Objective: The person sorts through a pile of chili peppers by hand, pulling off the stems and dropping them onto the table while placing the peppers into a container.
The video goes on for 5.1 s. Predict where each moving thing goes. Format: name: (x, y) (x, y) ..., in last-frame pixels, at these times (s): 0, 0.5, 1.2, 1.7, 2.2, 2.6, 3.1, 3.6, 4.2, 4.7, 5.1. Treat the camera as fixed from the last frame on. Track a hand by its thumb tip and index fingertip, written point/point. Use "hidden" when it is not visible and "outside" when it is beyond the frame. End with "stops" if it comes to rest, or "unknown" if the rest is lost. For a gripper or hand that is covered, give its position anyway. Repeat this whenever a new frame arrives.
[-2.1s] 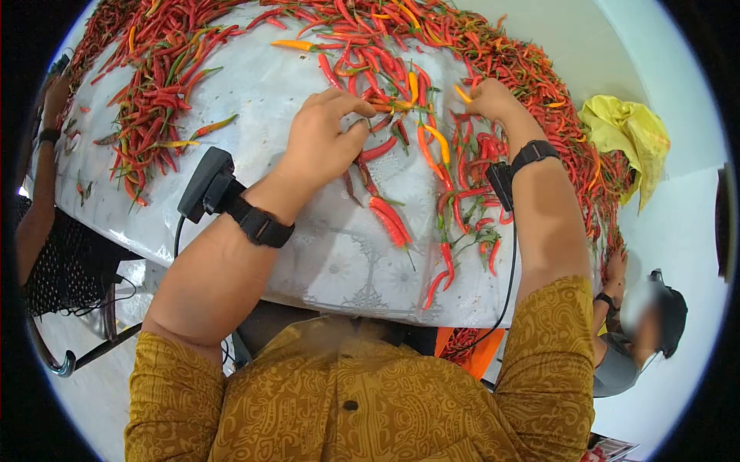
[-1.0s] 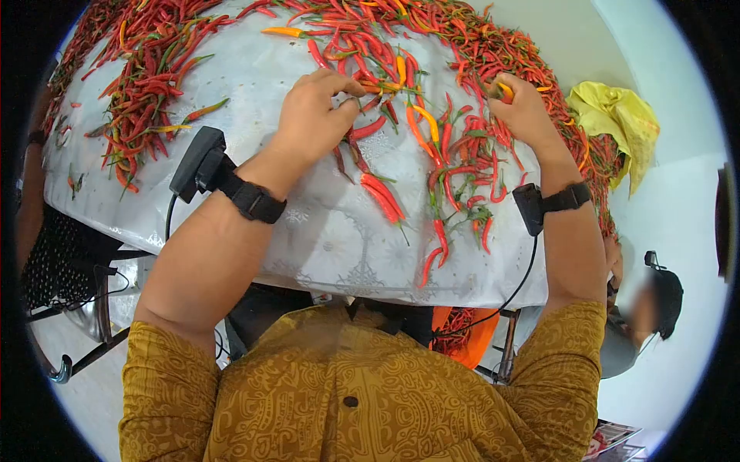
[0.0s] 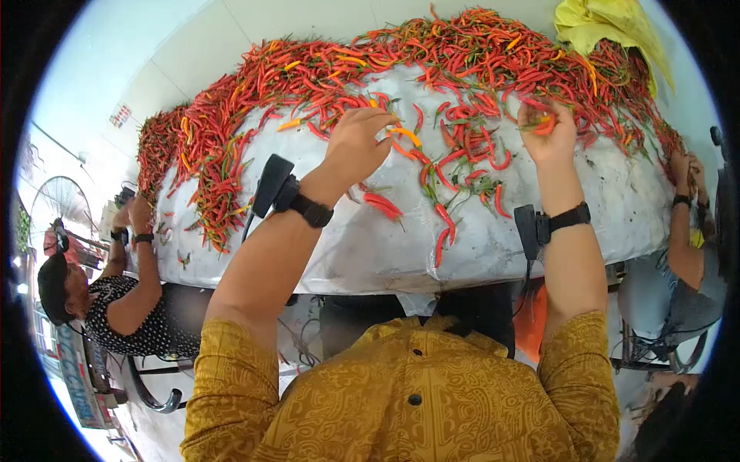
small bunch of yellow and red chilies: (540, 119) (547, 100) (549, 103) (548, 103) (551, 103) (555, 92) (544, 91) (544, 92) (539, 91) (537, 90) (532, 90)
large bunch of red and orange chilies: hidden hidden hidden (433, 89) (436, 98) (446, 112) (459, 117) (455, 119) (464, 123) (455, 106) (467, 111)
left hand: (385, 137)/(392, 118) (409, 131)/(417, 123) (396, 128)/(401, 121) (440, 100)/(428, 99) (442, 116)/(431, 107) (438, 120)/(448, 109) (467, 123)/(451, 118) (458, 132)/(449, 130) (474, 143)/(457, 140) (474, 89)/(469, 95) (476, 119)/(461, 114)
right hand: (552, 97)/(546, 97) (561, 75)/(557, 75) (559, 80)/(554, 80) (556, 81)/(552, 80) (555, 81)/(552, 81) (536, 83)/(534, 85) (528, 84)/(527, 86) (528, 86)/(525, 85) stops

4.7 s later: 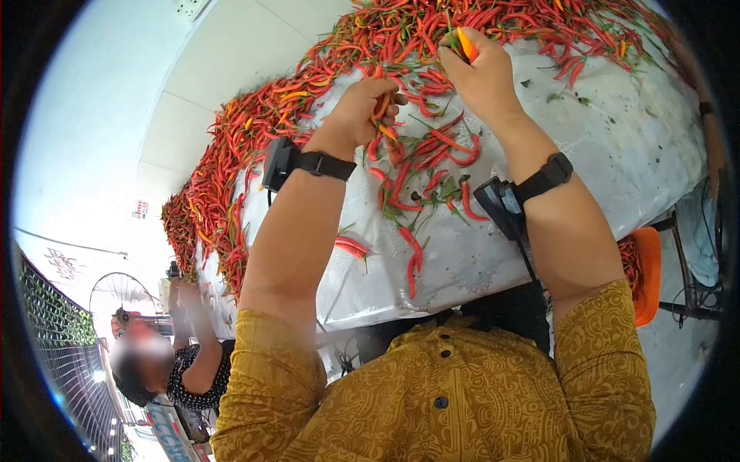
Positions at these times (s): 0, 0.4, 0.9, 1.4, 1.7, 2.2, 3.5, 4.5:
small bunch of yellow and red chilies: (464, 45) (457, 48) (460, 48) (465, 47) (443, 64) (445, 65) (452, 62) (454, 63)
large bunch of red and orange chilies: (384, 110) (410, 101) (430, 120) (362, 111) (283, 159) (263, 157) (331, 136) (338, 130)
left hand: (396, 80)/(395, 89) (423, 107)/(407, 108) (433, 138)/(432, 125) (384, 134)/(379, 119) (293, 142)/(297, 146) (278, 168)/(269, 159) (324, 149)/(331, 129) (336, 143)/(334, 124)
right hand: (441, 50)/(444, 47) (441, 53)/(444, 44) (439, 54)/(443, 48) (439, 55)/(443, 49) (427, 80)/(431, 74) (429, 80)/(430, 71) (435, 74)/(436, 65) (436, 74)/(437, 65)

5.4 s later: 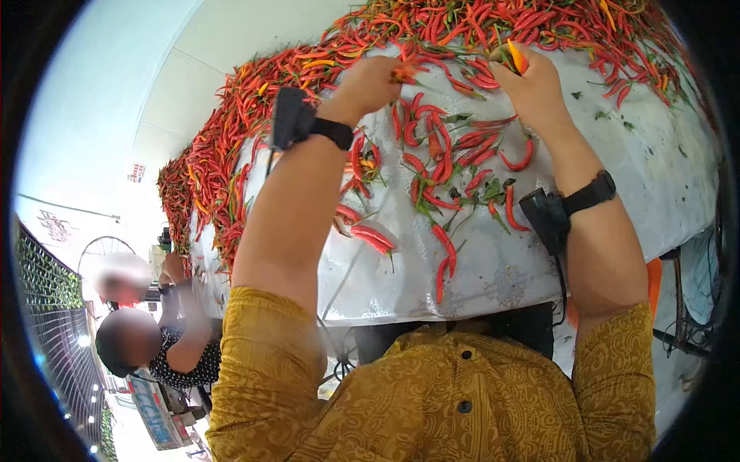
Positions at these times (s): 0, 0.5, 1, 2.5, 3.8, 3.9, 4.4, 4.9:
large bunch of red and orange chilies: (405, 75) (278, 119) (332, 149) (368, 168) (446, 239) (438, 230) (354, 193) (347, 186)
left hand: (396, 84)/(399, 67) (294, 108)/(297, 109) (342, 165)/(335, 157) (373, 205)/(367, 189) (428, 237)/(447, 223) (420, 233)/(440, 215) (379, 221)/(382, 191) (365, 191)/(369, 174)

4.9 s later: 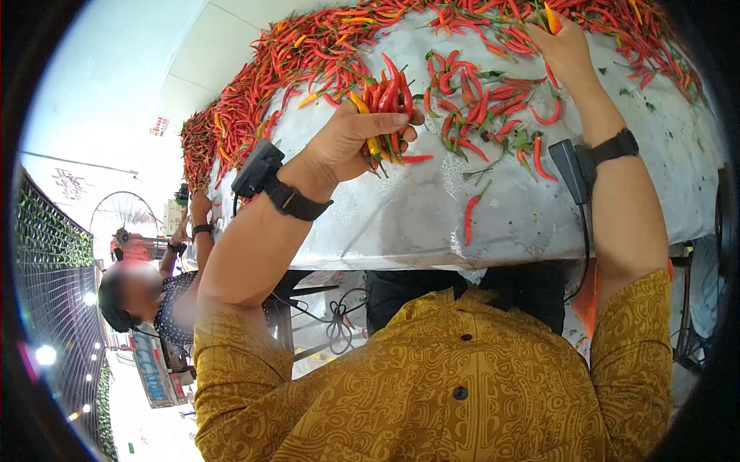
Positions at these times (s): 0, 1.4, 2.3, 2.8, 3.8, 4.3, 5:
small bunch of yellow and red chilies: (549, 21) (552, 23) (552, 26) (550, 25) (550, 24) (551, 23) (429, 133)
large bunch of red and orange chilies: (386, 110) (460, 219) (330, 62) (345, 66) (355, 81) (322, 87) (361, 164)
slender red chili: (468, 218) (467, 248) hidden hidden hidden hidden hidden
left hand: (404, 114)/(408, 102) (443, 212)/(461, 199) (340, 72)/(328, 62) (350, 78)/(335, 71) (356, 100)/(342, 83) (341, 84)/(337, 78) (379, 152)/(379, 135)
right hand: (527, 25)/(528, 20) (530, 27)/(552, 34) (528, 30)/(530, 28) (527, 30)/(528, 29) (526, 28)/(527, 25) (525, 28)/(528, 25) (400, 125)/(400, 122)

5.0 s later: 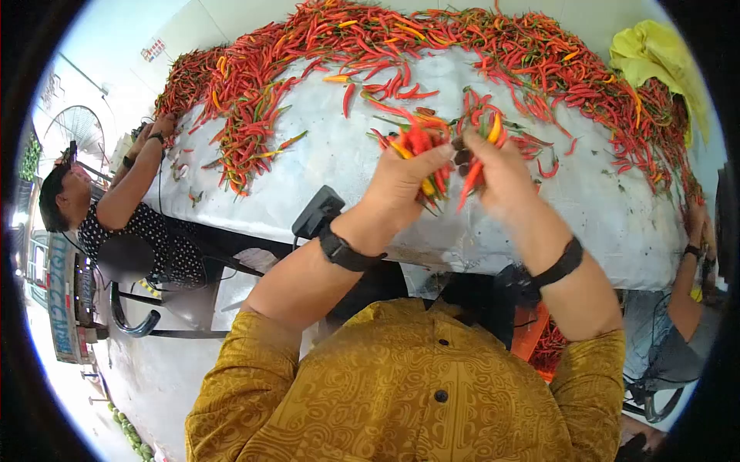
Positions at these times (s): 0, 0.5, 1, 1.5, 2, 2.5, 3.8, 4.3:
small bunch of yellow and red chilies: (483, 150) (491, 213) (523, 232) (565, 251) (627, 326) hidden hidden hidden
large bunch of red and orange chilies: (419, 152) (467, 193) (505, 216) (555, 241) (624, 320) hidden hidden hidden
left hand: (445, 148)/(442, 135) (488, 181)/(490, 175) (480, 184)/(489, 162) (542, 221)/(541, 188) (464, 170)/(468, 130) (386, 82)/(392, 65) (438, 126)/(442, 113) (400, 101)/(389, 83)
right hand: (465, 135)/(461, 132) (491, 186)/(479, 168) (478, 223)/(497, 191) (531, 240)/(544, 218) (612, 323)/(623, 317) (633, 276)/(638, 270) (551, 144)/(550, 131) (544, 143)/(538, 127)

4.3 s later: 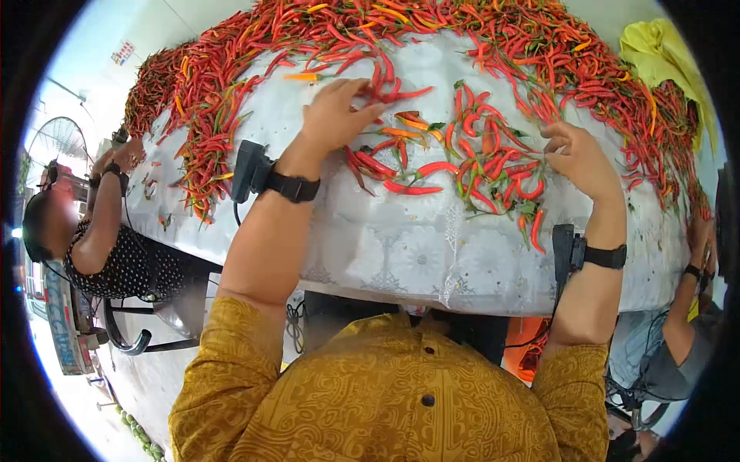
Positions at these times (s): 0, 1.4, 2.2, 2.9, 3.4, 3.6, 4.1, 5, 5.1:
loose pile of red chilies and stems: (491, 156) (491, 156) (491, 156) (468, 144) (444, 132) (418, 128) (463, 119) (345, 120) (301, 130)
left hand: (375, 104)/(362, 80) (390, 93)/(390, 78) (389, 87)/(403, 79) (522, 239)/(540, 206) (450, 185)/(447, 171) (378, 173)/(372, 159) (471, 122)/(470, 86) (389, 132)/(385, 120) (349, 132)/(344, 121)
right hand: (552, 159)/(545, 137) (542, 161)/(530, 141) (547, 159)/(538, 130) (551, 128)/(546, 107) (548, 131)/(544, 111) (546, 131)/(542, 111) (553, 128)/(551, 110) (548, 131)/(544, 112) (547, 132)/(543, 112)

